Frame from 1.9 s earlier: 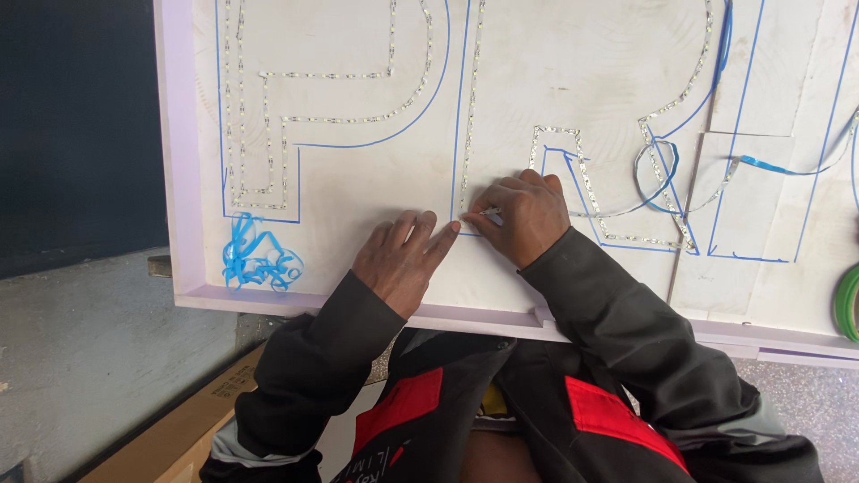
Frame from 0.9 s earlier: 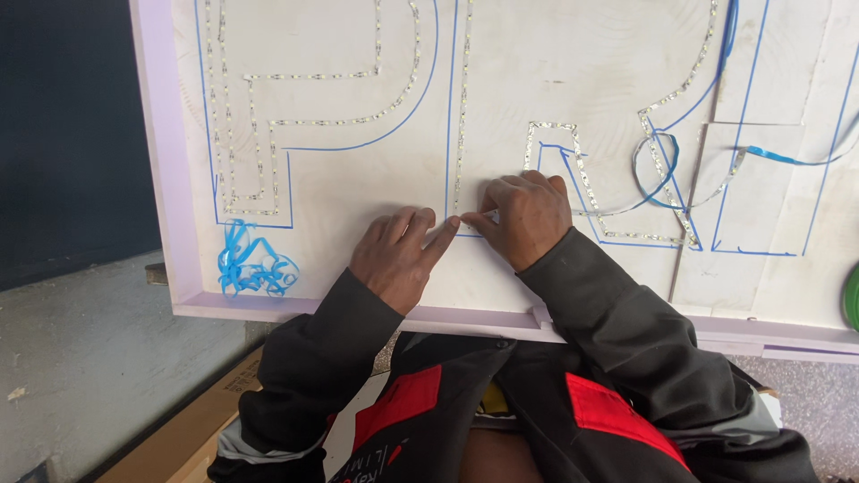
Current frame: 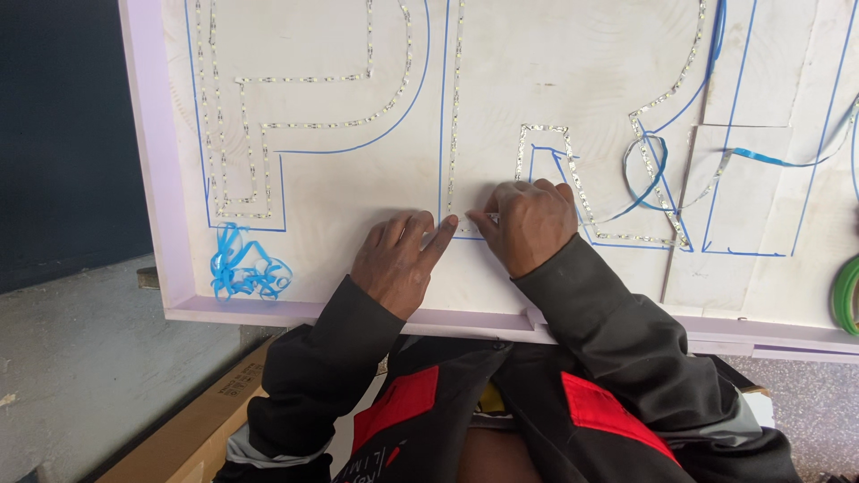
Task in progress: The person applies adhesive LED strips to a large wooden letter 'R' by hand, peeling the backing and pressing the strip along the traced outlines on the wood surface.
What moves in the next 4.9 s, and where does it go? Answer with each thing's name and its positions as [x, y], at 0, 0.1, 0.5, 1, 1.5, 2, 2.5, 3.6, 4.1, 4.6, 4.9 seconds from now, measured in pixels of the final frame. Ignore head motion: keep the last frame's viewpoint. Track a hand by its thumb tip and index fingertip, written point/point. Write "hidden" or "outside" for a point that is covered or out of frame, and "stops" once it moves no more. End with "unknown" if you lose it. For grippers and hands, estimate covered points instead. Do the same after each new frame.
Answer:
LED strip with blue backing: [604, 220] [606, 220] [608, 219] [610, 219] [619, 212] [628, 205] [634, 200] [592, 134] [601, 122] [499, 183] [500, 168]
left hand: [420, 257]/[451, 228] [423, 257]/[453, 224] [427, 260]/[462, 223] [432, 262]/[472, 220] [435, 260]/[478, 217] [436, 258]/[477, 219] [447, 258]/[491, 221] [450, 259]/[494, 220] [473, 256]/[506, 225] [473, 259]/[499, 229] [474, 247]/[497, 222]
right hand: [480, 214]/[492, 215] [480, 211]/[491, 212] [484, 211]/[494, 212] [489, 213]/[499, 219] [501, 214]/[513, 223] [513, 206]/[527, 217] [509, 209]/[523, 216] [488, 195]/[511, 186] [496, 191]/[510, 182] [507, 164]/[509, 151] [503, 144]/[508, 133]

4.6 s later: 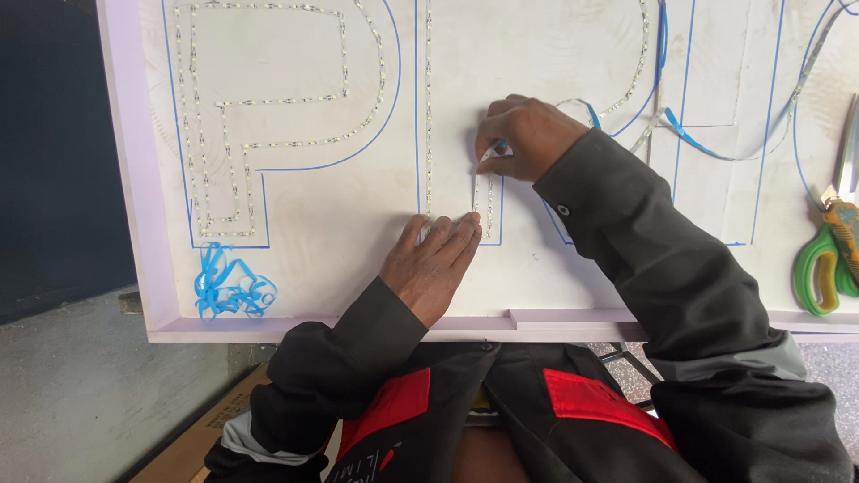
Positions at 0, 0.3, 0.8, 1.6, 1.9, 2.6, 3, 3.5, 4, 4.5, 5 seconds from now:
LED strip with blue backing: [475, 188] [475, 174] [479, 171] [483, 145] [481, 147] [479, 140] [491, 110] [487, 102] [486, 93] [493, 85] [512, 49]
left hand: [455, 262]/[478, 231] [454, 249]/[475, 224] [451, 264]/[478, 227] [451, 242]/[485, 194] [448, 237]/[484, 194] [450, 239]/[484, 194] [450, 231]/[481, 197] [459, 249]/[477, 204] [465, 246]/[480, 188] [465, 226]/[495, 137] [470, 220]/[495, 136]
right hand: [482, 170]/[483, 158] [477, 152]/[481, 142] [481, 150]/[483, 140] [485, 121]/[480, 119] [473, 124]/[488, 127] [483, 87]/[475, 94] [502, 24]/[492, 23] [479, 13]/[469, 9] outside outside outside

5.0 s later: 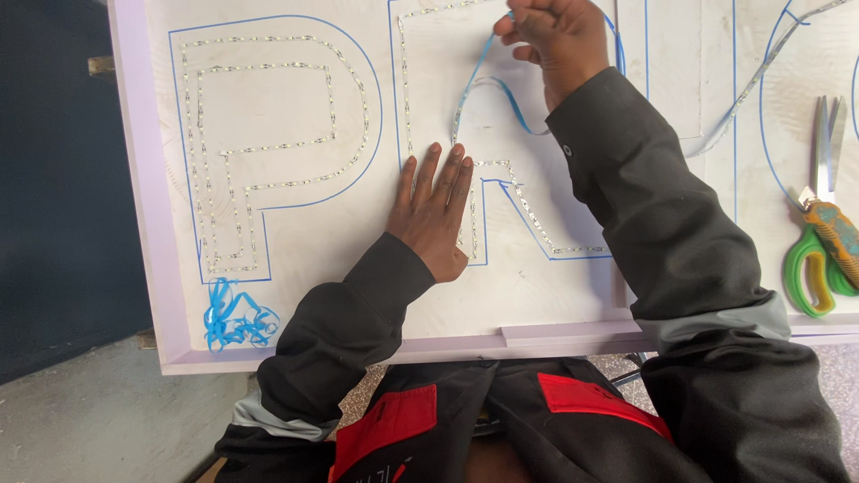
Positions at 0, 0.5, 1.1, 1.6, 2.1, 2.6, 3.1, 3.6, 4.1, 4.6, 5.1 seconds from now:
LED strip with blue backing: [472, 85] [456, 135] [452, 129] [457, 131] [459, 136] [463, 122] [467, 116] [473, 119] [459, 108] [468, 106] [479, 110]
left hand: [452, 241]/[466, 162] [454, 243]/[460, 165] [455, 239]/[462, 165] [458, 241]/[460, 165] [448, 228]/[459, 164] [446, 227]/[459, 163] [442, 221]/[459, 161] [444, 215]/[462, 163] stops
right hand: [514, 14]/[511, 8] [454, 137]/[452, 126] [458, 133]/[446, 129] [463, 139]/[460, 139] [467, 142]/[473, 133] [470, 129]/[464, 125] [462, 127]/[464, 133] [456, 127]/[472, 130] [445, 125]/[459, 111] [462, 121]/[464, 118] [463, 117]/[481, 122]

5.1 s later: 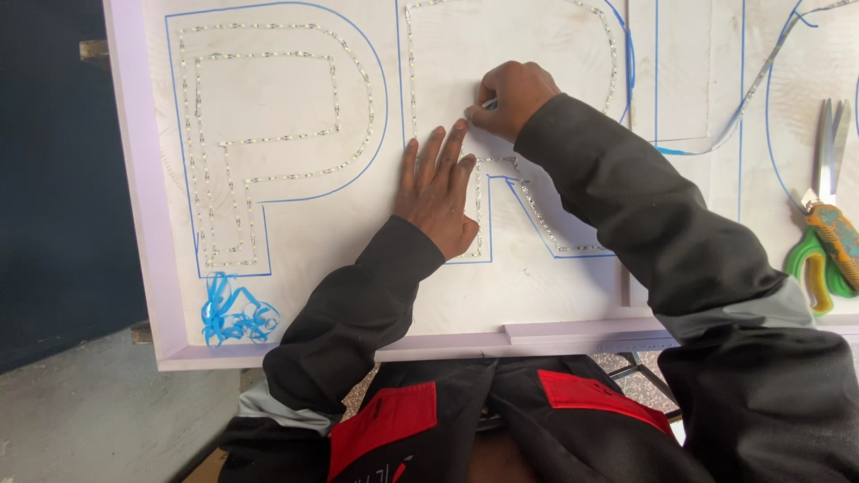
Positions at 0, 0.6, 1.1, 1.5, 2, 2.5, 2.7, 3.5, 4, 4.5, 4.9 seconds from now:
LED strip with blue backing: [486, 105] [486, 114] [484, 119] [499, 118] [517, 116] [533, 118] [537, 115] [531, 113] [531, 113] [525, 119] [524, 119]
left hand: [454, 213]/[467, 163] [453, 203]/[469, 123] [445, 201]/[468, 129] [449, 199]/[470, 130] [445, 175]/[479, 125] [456, 175]/[504, 115] [467, 157]/[503, 115] [457, 161]/[511, 112] [464, 155]/[505, 112] [474, 160]/[510, 113] [478, 156]/[513, 116]
right hand: [469, 112]/[487, 117] [476, 115]/[496, 121] [490, 116]/[505, 125] [519, 116]/[534, 131] [537, 118]/[558, 133] [539, 119]/[565, 132] [548, 115]/[573, 126] [524, 118]/[536, 101] [541, 109]/[553, 128] [536, 138]/[544, 144] [535, 150]/[540, 146]

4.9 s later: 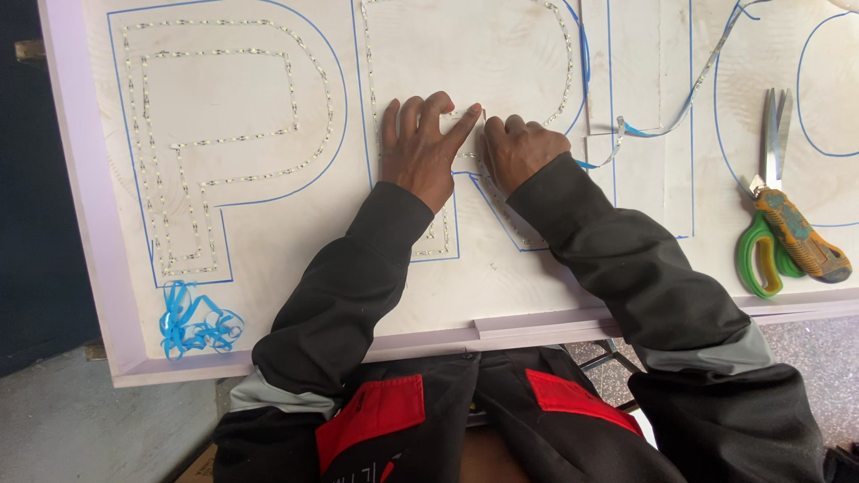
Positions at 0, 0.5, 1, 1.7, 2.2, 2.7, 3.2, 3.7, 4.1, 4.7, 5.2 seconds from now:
LED strip with blue backing: [486, 114] [483, 108] [472, 109] [467, 114] [473, 118] [485, 119] [486, 119] [485, 120] [490, 120] stops
left hand: [442, 152]/[474, 111] [415, 147]/[464, 108] [412, 148]/[456, 109] [399, 139]/[442, 117] [396, 137]/[446, 123] [396, 139]/[444, 126] [404, 143]/[431, 125] [392, 144]/[433, 125] [400, 143]/[427, 130] [403, 136]/[425, 120] [452, 164]/[478, 125]
right hand: [498, 145]/[503, 141] [487, 134]/[507, 116] [495, 111]/[486, 108] [505, 113]/[485, 110] [506, 113]/[491, 109] [514, 120]/[498, 115] [510, 125]/[514, 135] [513, 126]/[515, 135] [515, 127]/[512, 133] [514, 125]/[512, 130] [515, 120]/[514, 126]

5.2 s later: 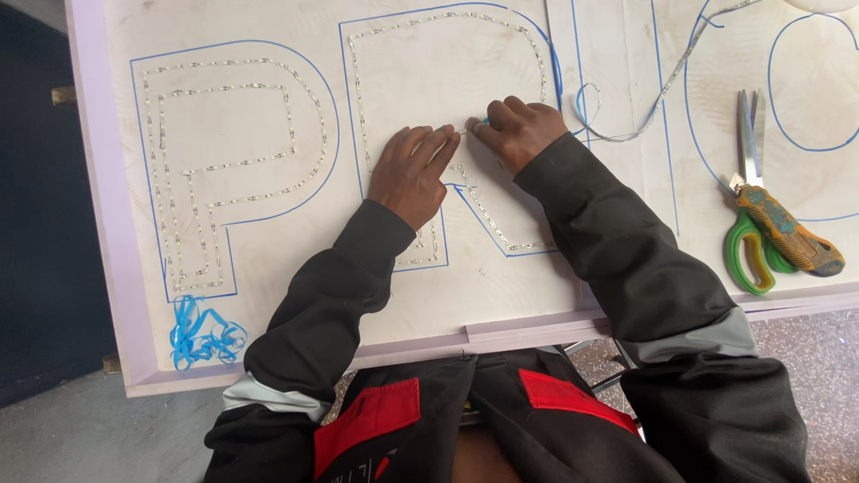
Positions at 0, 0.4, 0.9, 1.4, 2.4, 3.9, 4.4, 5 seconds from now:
LED strip with blue backing: [467, 127] [474, 123] [471, 136] [479, 147] [487, 191] [495, 183] [524, 211] [550, 242]
left hand: [435, 175]/[457, 137] [434, 165]/[462, 131] [436, 173]/[461, 132] [440, 169]/[460, 134] [439, 160]/[466, 131] [427, 169]/[481, 151] [439, 188]/[483, 167] [449, 216]/[499, 199]
right hand: [489, 130]/[488, 136] [500, 124]/[482, 122] [487, 149]/[486, 143] [477, 173]/[473, 151] [507, 226]/[528, 228] [507, 208]/[513, 193] [563, 249]/[555, 238] [604, 288]/[593, 277]

